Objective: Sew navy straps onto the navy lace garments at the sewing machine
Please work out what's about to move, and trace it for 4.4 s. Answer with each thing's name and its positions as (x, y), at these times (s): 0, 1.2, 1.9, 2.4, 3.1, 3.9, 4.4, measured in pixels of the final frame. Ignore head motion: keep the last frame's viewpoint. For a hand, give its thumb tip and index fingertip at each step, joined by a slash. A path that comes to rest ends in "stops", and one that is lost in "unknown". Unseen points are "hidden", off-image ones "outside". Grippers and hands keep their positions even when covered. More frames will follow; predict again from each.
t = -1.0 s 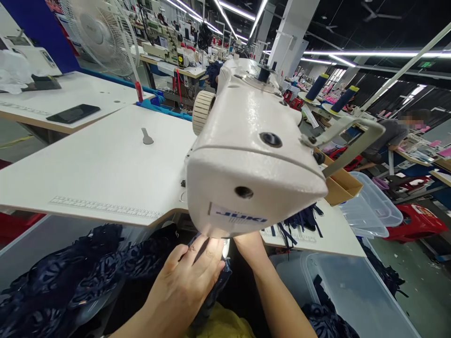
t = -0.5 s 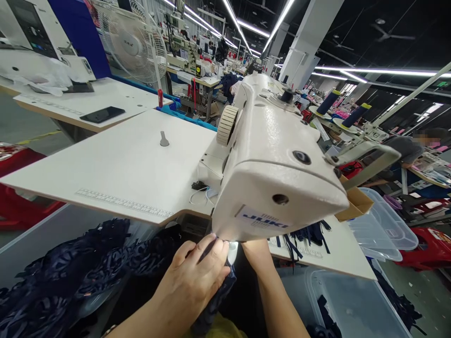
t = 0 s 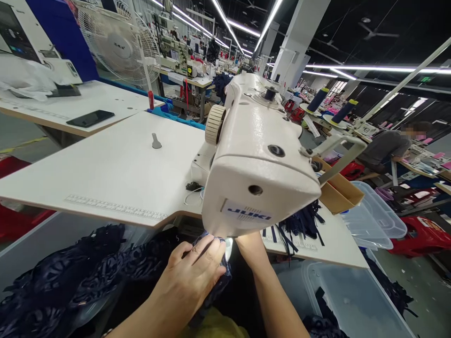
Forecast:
navy lace garment with straps: (217, 284) (222, 277) (220, 254) (216, 284) (223, 276) (224, 269) (222, 263)
left hand: (223, 263)/(229, 248) (217, 258)/(228, 244) (221, 270)/(235, 251) (203, 268)/(202, 262) (219, 264)/(233, 249) (217, 262)/(229, 247) (242, 301)/(230, 249)
right hand: (230, 224)/(226, 229) (229, 219)/(225, 220) (231, 268)/(227, 269) (222, 254)/(223, 256) (234, 237)/(235, 237) (244, 244)/(244, 250) (275, 247)/(263, 241)

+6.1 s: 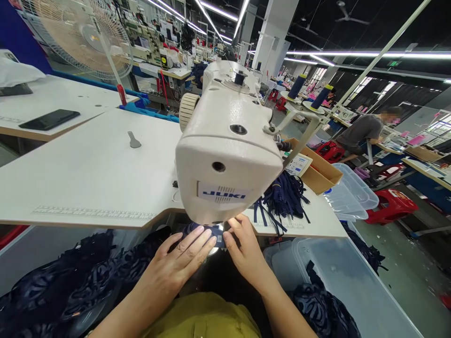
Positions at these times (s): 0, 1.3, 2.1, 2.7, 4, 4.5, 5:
navy lace garment with straps: (208, 235) (202, 234) (202, 234) (204, 234) (213, 279) (224, 264) (235, 249)
left hand: (194, 259)/(217, 244) (193, 254)/(215, 237) (192, 253)/(213, 235) (192, 257)/(211, 237) (181, 269)/(167, 290) unknown
right hand: (228, 236)/(222, 218) (223, 225)/(212, 228) (225, 224)/(215, 229) (225, 224)/(214, 226) (289, 235)/(290, 231) unknown

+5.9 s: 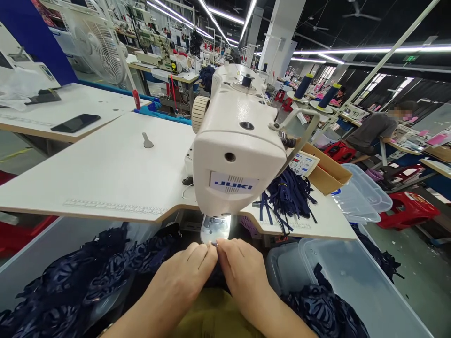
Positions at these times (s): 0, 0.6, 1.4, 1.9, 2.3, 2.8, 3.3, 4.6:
navy lace garment with straps: (217, 263) (227, 259) (217, 266) (217, 272) (218, 268) (223, 265) (223, 264) (215, 227)
left hand: (201, 261)/(215, 253) (218, 262)/(221, 247) (220, 272)/(223, 268) (220, 272)/(219, 279) (219, 269)/(224, 266) (221, 272)/(224, 263) (220, 268)/(222, 271) (218, 244)/(225, 230)
right hand: (222, 250)/(215, 245) (239, 239)/(232, 242) (225, 257)/(220, 260) (224, 263)/(221, 261) (227, 261)/(225, 261) (233, 265)/(229, 272) (228, 263)/(226, 267) (229, 209)/(224, 212)

